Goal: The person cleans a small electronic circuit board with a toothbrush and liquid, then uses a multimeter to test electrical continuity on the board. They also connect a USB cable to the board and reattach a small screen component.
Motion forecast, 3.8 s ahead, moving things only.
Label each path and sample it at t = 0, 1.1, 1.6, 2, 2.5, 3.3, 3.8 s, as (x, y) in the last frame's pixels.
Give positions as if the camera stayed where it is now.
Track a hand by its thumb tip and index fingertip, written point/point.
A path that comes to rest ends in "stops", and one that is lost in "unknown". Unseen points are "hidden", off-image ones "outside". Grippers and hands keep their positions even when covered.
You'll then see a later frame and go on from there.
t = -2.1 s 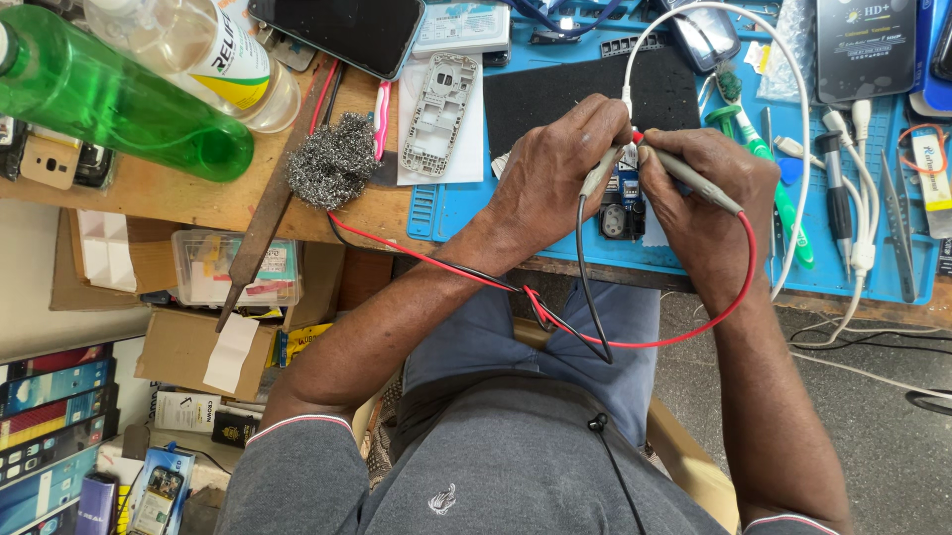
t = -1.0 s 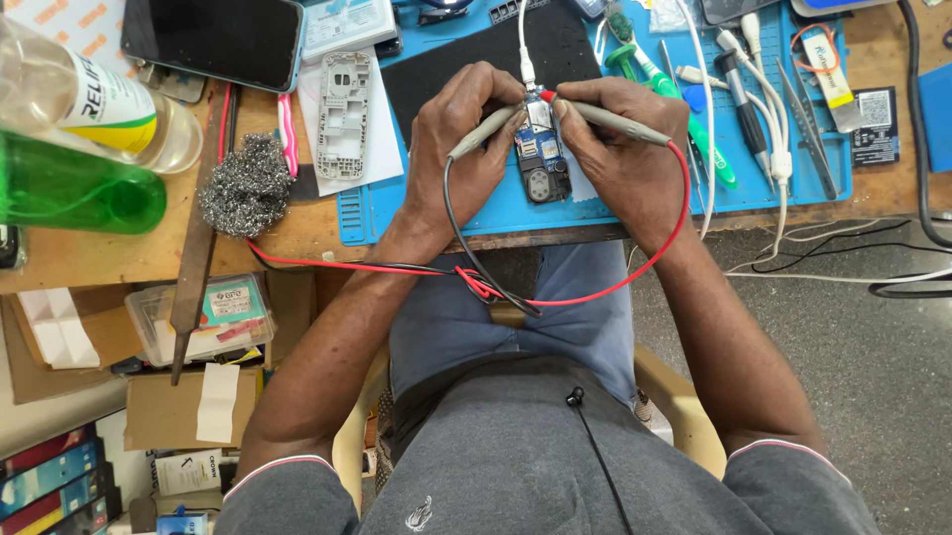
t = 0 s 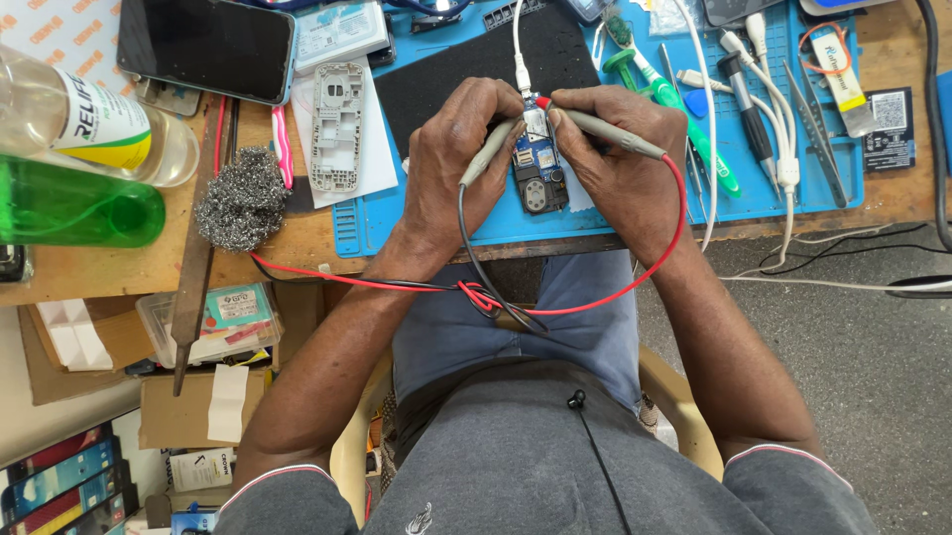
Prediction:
multimeter probe with black lead: (488, 150) (511, 150) (519, 147) (522, 144) (499, 137) (446, 140) (463, 132)
left hand: (525, 122)/(514, 111) (527, 122)/(523, 108) (537, 125)/(524, 103) (538, 125)/(528, 102) (521, 115)/(515, 97) (509, 129)/(495, 118) (516, 124)/(498, 111)
right hand: (552, 114)/(556, 95) (557, 117)/(563, 105) (561, 122)/(564, 107) (562, 123)/(564, 107) (562, 117)/(564, 104) (549, 126)/(548, 113) (561, 124)/(560, 114)

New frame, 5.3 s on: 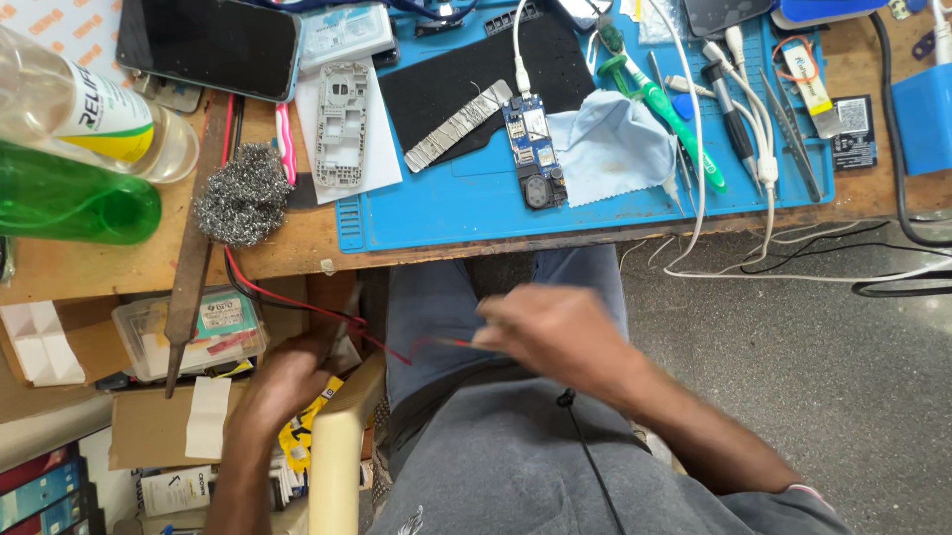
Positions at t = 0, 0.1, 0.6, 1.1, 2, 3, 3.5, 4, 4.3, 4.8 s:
small blue circuit board: (533, 150) (533, 150) (538, 195) (535, 328) (570, 277) (515, 192) (541, 204) (546, 207) (546, 207) (552, 213)
white USB cable: (690, 82) (690, 82) (651, 29) (677, 220) (664, 270) (664, 270) (664, 270) (664, 270) (664, 270) hidden
yellow soldering iron: hidden hidden hidden outside outside outside outside (824, 233) (735, 238) (690, 216)
left hand: (342, 363)/(338, 339) (333, 372)/(326, 346) (513, 172)/(525, 137) (520, 304)/(517, 297) (562, 260)/(570, 206) (463, 198)/(500, 166) (492, 218)/(532, 198) (498, 227)/(542, 207) (519, 228)/(553, 207) (533, 248)/(565, 223)
right hand: (494, 334)/(499, 306) (528, 253)/(537, 227) (524, 238)/(568, 176) (535, 300)/(540, 280) (553, 324)/(546, 286) outside unknown

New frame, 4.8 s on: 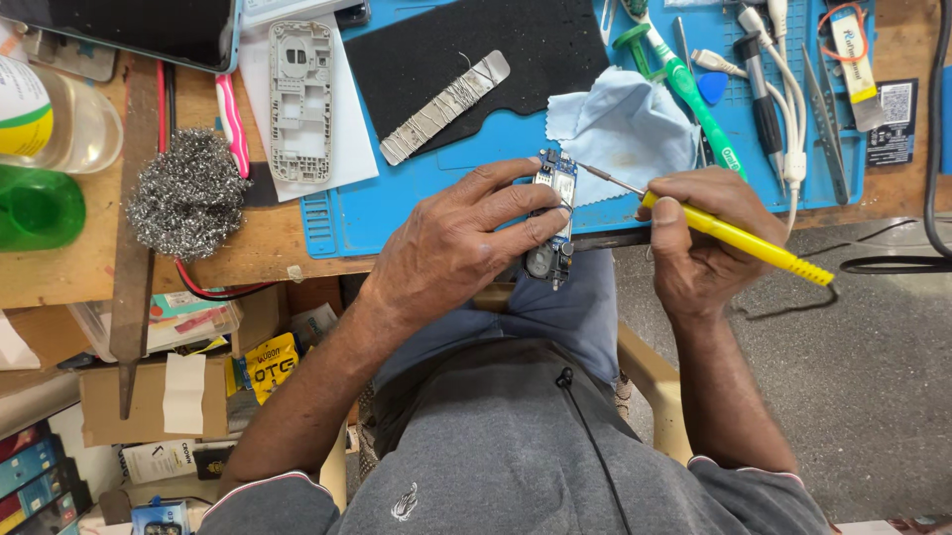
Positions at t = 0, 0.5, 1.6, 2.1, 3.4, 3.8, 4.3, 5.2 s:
yellow soldering iron: (707, 223) (695, 227) (698, 209) (726, 199) (701, 210) stops
right hand: (665, 196)/(663, 193) (651, 198)/(652, 189) (655, 185)/(651, 186) (691, 174)/(680, 179) (660, 181)/(656, 182) stops

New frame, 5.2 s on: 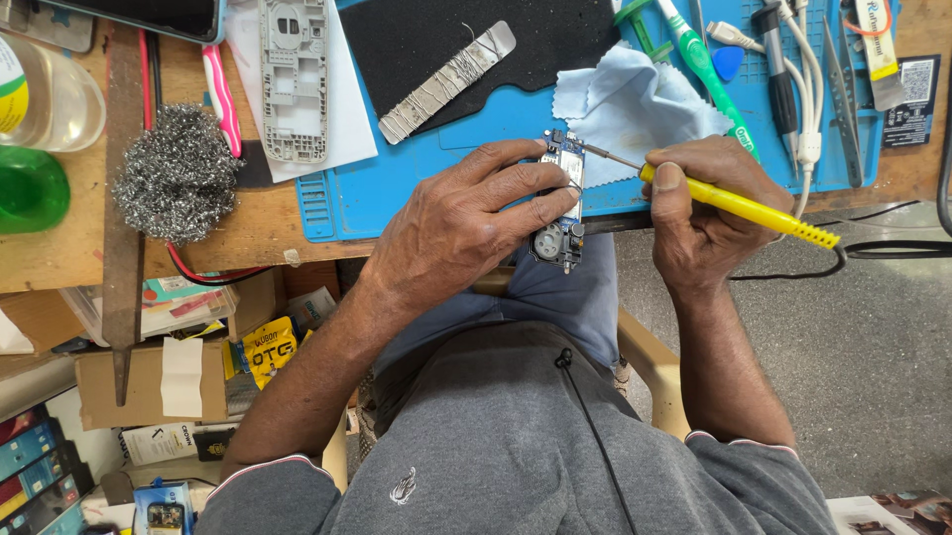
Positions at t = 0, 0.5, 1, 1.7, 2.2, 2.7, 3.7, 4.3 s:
yellow soldering iron: (708, 192) (711, 189) (709, 188) (700, 200) (709, 195) (706, 193) (708, 196) (772, 148)
right hand: (665, 164)/(661, 162) (669, 160)/(665, 161) (665, 160)/(660, 159) (662, 167)/(659, 167) (666, 165)/(662, 165) (663, 165)/(659, 163) (664, 165)/(662, 159) (730, 120)/(706, 131)

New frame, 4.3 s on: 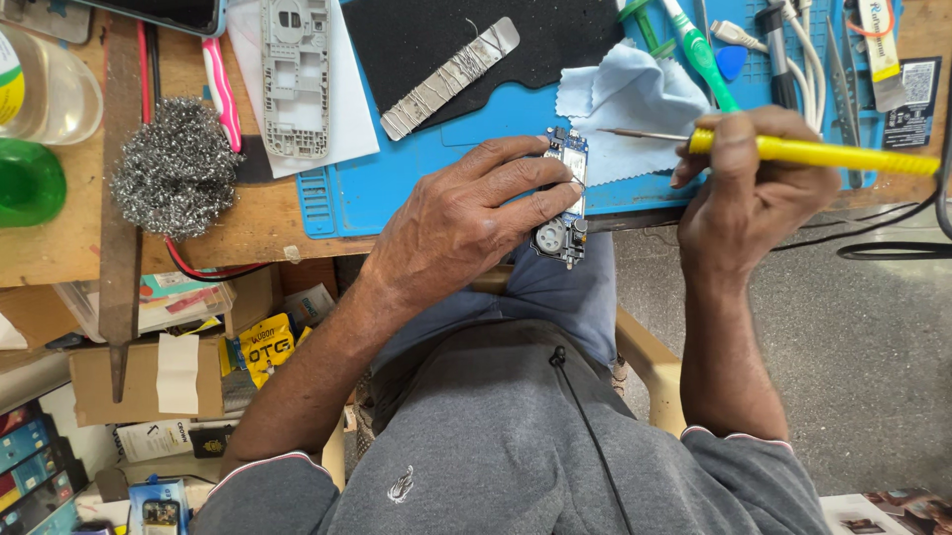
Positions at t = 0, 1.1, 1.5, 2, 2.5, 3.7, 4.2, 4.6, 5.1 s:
yellow soldering iron: (773, 149) (730, 190) (721, 193) (719, 194) (728, 187) stops
right hand: (731, 120)/(708, 130) (694, 158)/(690, 158) (676, 160)/(677, 161) (673, 159)/(676, 160) (685, 154)/(680, 156) (685, 155)/(680, 154) (680, 155)/(677, 156) stops

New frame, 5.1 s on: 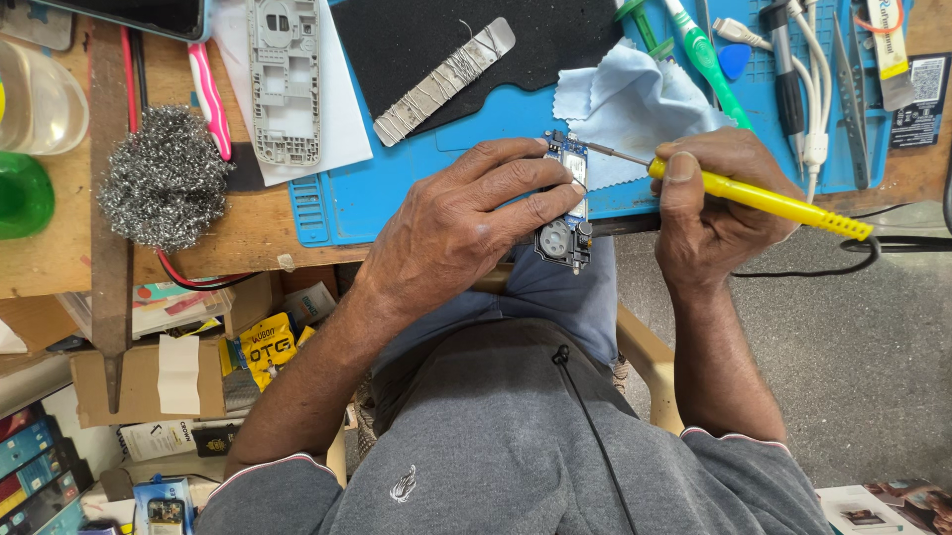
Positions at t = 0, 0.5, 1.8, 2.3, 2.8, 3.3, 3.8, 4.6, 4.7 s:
small blue circuit board: (564, 201) (563, 201) (487, 182) (445, 150) (499, 166) (519, 176) (534, 193) stops
green and white toothbrush: (710, 64) (710, 64) (710, 64) (710, 64) (710, 64) (713, 39) (712, 209) (632, 195) (634, 198)
left hand: (532, 213)/(579, 189) (533, 213)/(577, 189) (450, 197)/(502, 167) (407, 158)/(468, 132) (461, 184)/(510, 158) (472, 205)/(525, 177) (491, 226)/(540, 206) stops
right hand: (680, 153)/(674, 157) (677, 158)/(677, 158) outside unknown

